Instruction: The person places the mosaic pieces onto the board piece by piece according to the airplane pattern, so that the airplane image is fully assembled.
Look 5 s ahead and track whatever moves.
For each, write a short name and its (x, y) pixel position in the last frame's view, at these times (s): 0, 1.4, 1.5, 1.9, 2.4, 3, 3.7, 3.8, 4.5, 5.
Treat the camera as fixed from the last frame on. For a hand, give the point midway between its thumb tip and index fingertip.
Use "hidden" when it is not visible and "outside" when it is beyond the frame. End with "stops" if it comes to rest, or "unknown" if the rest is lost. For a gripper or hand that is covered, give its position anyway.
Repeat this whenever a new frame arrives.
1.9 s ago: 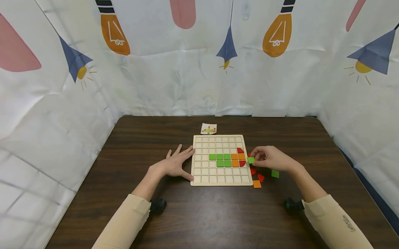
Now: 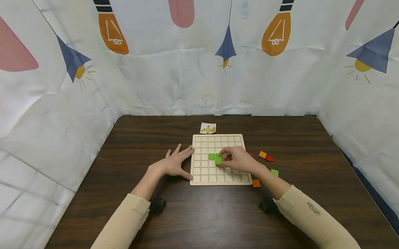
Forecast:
right hand: (213, 163) (206, 166) (206, 166) (214, 165) (234, 164) (252, 161) (245, 157) (245, 158) (248, 158) (243, 154)

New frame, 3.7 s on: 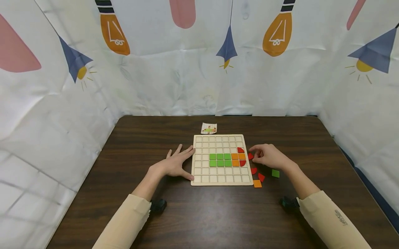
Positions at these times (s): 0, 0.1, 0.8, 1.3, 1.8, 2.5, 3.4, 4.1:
red quarter-circle tile: (251, 156) (251, 156) (253, 155) (249, 152) (236, 154) (224, 155) (211, 155) (205, 156)
right hand: (246, 158) (246, 158) (249, 159) (244, 155) (231, 156) (218, 157) (204, 157) (198, 158)

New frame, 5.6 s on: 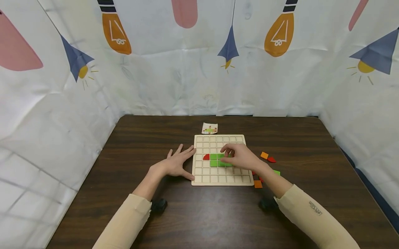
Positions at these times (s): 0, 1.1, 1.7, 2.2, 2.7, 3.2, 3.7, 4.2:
green square tile: (277, 172) (277, 172) (277, 173) (276, 171) (260, 161) (241, 159) (225, 159) (214, 160)
right hand: (215, 159) (267, 167) (271, 175) (272, 174) (255, 164) (237, 163) (220, 162) (208, 163)

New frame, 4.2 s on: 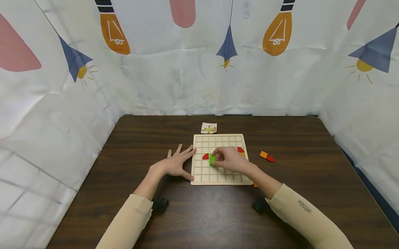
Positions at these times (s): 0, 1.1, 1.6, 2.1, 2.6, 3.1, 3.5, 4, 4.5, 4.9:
green square tile: (213, 159) (205, 162) stops
right hand: (207, 163) (198, 165) (206, 165) (227, 165) (248, 166) (260, 160) (268, 158) (267, 160) stops

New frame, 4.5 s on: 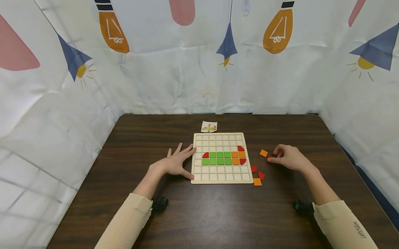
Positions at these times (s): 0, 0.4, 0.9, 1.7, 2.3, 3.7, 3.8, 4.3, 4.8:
red quarter-circle tile: (270, 158) (271, 160) (268, 159) (251, 154) (228, 155) (200, 161) stops
right hand: (267, 159) (267, 161) (266, 161) (247, 156) (223, 157) (193, 163) (193, 163) (193, 164) (208, 164)

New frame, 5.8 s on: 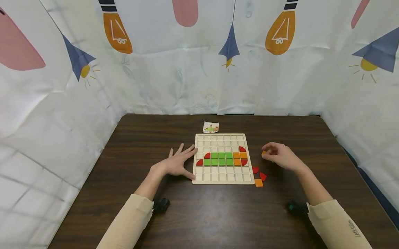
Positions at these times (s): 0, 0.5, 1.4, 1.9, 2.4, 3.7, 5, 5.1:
orange square tile: (264, 153) (265, 153) (260, 147) (245, 147) (232, 147) (221, 149) stops
right hand: (257, 154) (261, 156) (256, 149) (242, 148) (227, 149) (215, 149) (250, 164) (251, 166)

